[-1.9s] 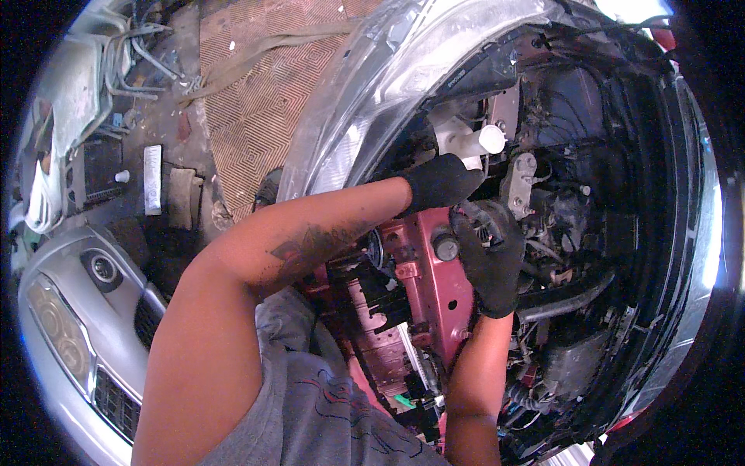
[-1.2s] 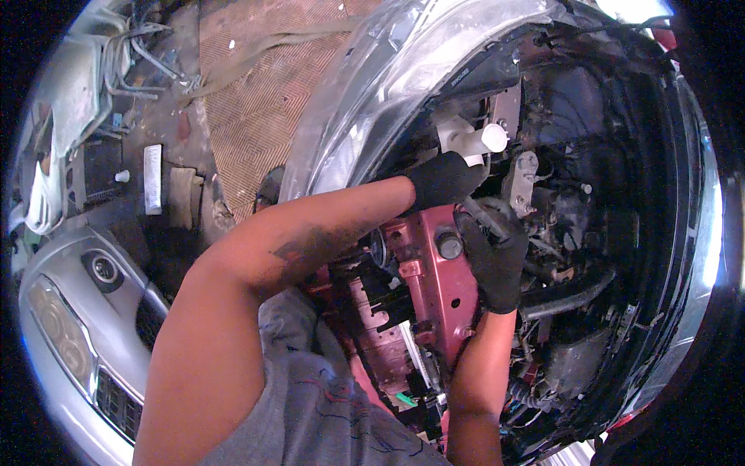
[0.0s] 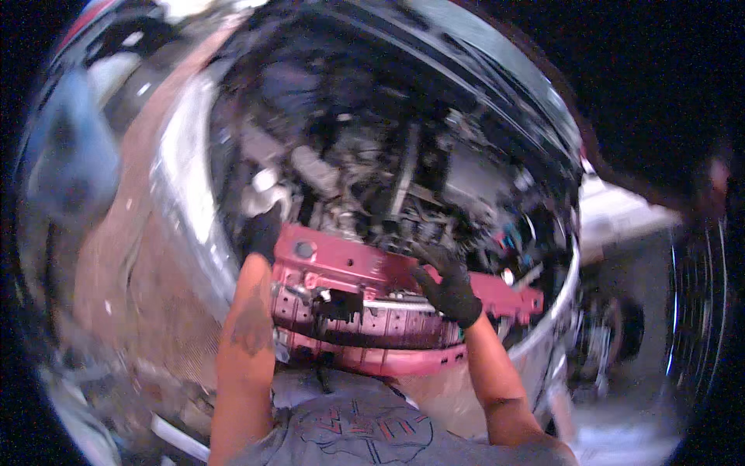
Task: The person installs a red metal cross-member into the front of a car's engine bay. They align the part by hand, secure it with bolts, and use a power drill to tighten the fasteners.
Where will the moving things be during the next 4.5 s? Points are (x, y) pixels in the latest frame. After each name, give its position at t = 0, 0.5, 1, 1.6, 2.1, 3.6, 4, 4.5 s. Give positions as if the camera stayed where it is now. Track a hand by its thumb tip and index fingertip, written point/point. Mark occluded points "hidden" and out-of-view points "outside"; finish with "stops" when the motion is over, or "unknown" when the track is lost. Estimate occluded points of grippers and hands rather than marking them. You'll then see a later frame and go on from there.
blue cordless power drill: (510, 239) (510, 239) (504, 240) (580, 244) (415, 223) (351, 200) stops
left hand: (279, 205)/(266, 211) (252, 212)/(245, 204) (240, 223)/(234, 213) (250, 217)/(249, 211) (290, 214)/(289, 209) (304, 211)/(307, 209) stops
right hand: (419, 273)/(418, 251) (519, 283)/(532, 268) (497, 236)/(504, 231) (575, 249)/(575, 237) (428, 257)/(408, 242) (353, 236)/(338, 210) (346, 237)/(332, 209) (352, 234)/(332, 198)

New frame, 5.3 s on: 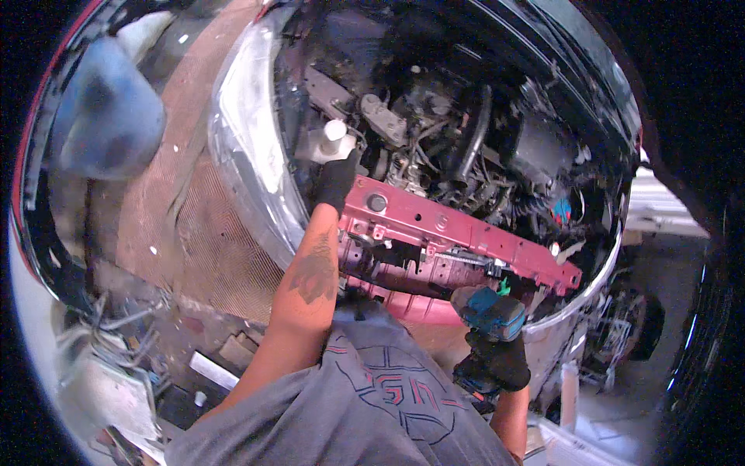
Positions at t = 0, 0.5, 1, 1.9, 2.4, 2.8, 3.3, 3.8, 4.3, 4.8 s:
blue cordless power drill: (490, 323) (474, 328) (468, 328) (398, 244) (403, 220) (390, 226) (390, 226) (388, 234) (445, 365) (453, 392)
left hand: (356, 153)/(352, 144) (342, 154)/(350, 146) (335, 174)/(340, 162) (352, 203)/(351, 187) (355, 207)/(353, 191) (353, 204)/(353, 189) (353, 204)/(353, 188) (359, 203)/(355, 182) (404, 213)/(397, 180) (452, 230)/(457, 203)
right hand: (471, 340)/(477, 318) (455, 341)/(466, 320) (450, 341)/(458, 324) (385, 272)/(386, 242) (399, 255)/(389, 220) (387, 264)/(383, 228) (394, 258)/(382, 217) (404, 263)/(388, 214) (428, 377)/(441, 354) (445, 396)/(449, 385)

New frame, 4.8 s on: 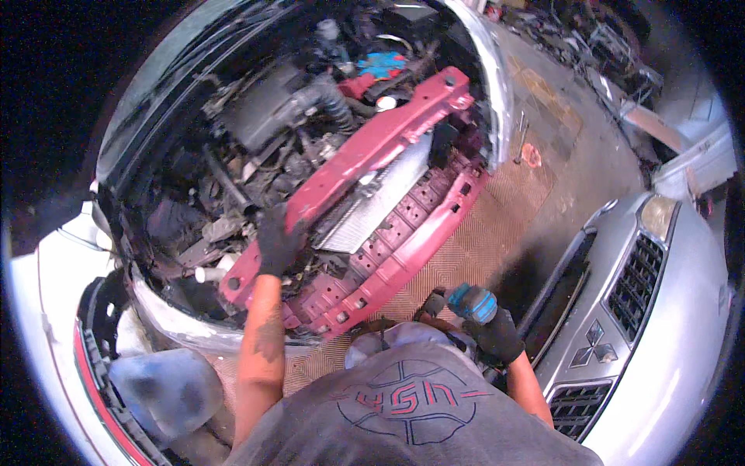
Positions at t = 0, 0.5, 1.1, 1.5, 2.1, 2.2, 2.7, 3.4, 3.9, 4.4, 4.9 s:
blue cordless power drill: (475, 310) (534, 273) (548, 227) (534, 162) (526, 121) (526, 116) (514, 80) (478, 38) (469, 35) (471, 38) (462, 38)
left hand: (304, 222)/(287, 205) (346, 233)/(330, 220) (355, 229)/(330, 219) (357, 217)/(341, 214) (351, 223)/(339, 222) (350, 220)/(340, 221) (349, 221)/(339, 222) (349, 222)/(340, 223) (349, 220)/(340, 222) (353, 213)/(342, 216) (452, 128)/(422, 96)
right hand: (467, 324)/(468, 307) (526, 286)/(525, 278) (540, 243)/(538, 230) (531, 186)/(525, 171) (526, 147)/(518, 132) (527, 143)/(518, 126) (515, 98)/(509, 91) (484, 58)/(471, 49) (482, 56)/(461, 45) (485, 55)/(464, 44) (472, 53)/(448, 48)

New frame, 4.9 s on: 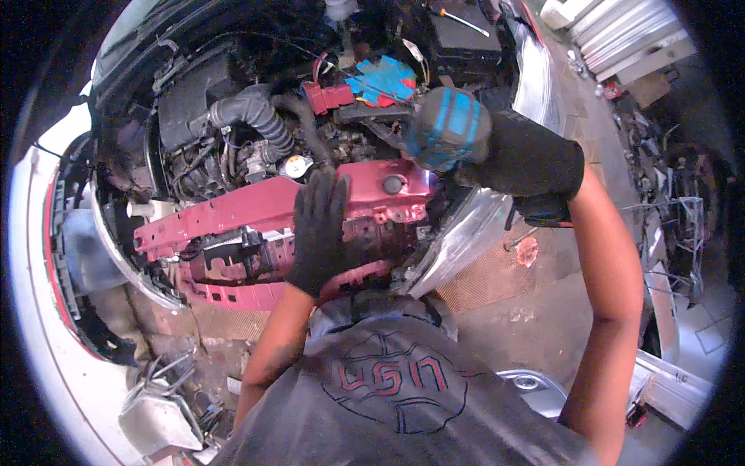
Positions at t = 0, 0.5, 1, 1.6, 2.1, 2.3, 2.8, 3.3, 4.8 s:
blue cordless power drill: (456, 135) (440, 133) (501, 27) (491, 31) (491, 36) (491, 33) (513, 32) stops
left hand: (366, 235)/(344, 181) (360, 220)/(339, 163) (367, 217)/(345, 163) (367, 217)/(344, 161) (370, 211)/(345, 157) (368, 213)/(346, 159) (148, 76)/(149, 76) (152, 39)/(143, 41) (390, 270)/(393, 257)
right hand: (456, 168)/(424, 136) (469, 147)/(444, 119) (510, 35)/outside (505, 46)/(478, 1) (508, 53)/(483, 3) (507, 51)/(482, 4) (564, 194)/(587, 167) (523, 310)/(538, 303) (408, 268)/(402, 254)

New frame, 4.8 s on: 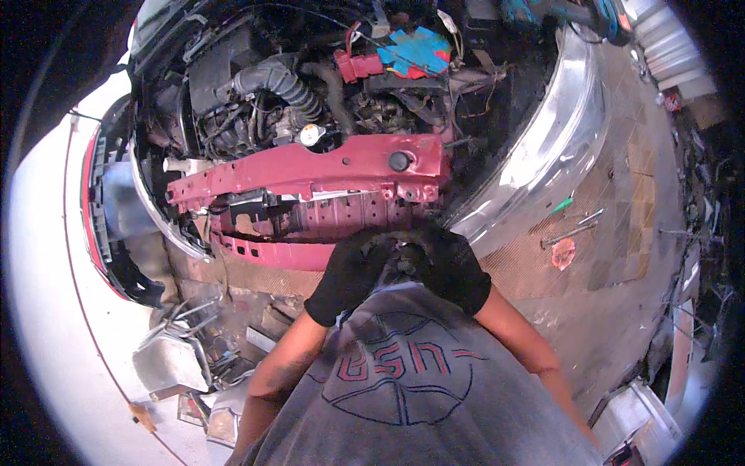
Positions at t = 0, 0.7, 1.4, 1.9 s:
left hand: (388, 250)/(394, 237) (383, 197)/(367, 155) (392, 180)/(384, 131) (394, 180)/(384, 129)
right hand: (407, 251)/(403, 235) (427, 197)/(424, 187) (433, 197)/(431, 187) (440, 200)/(434, 190)

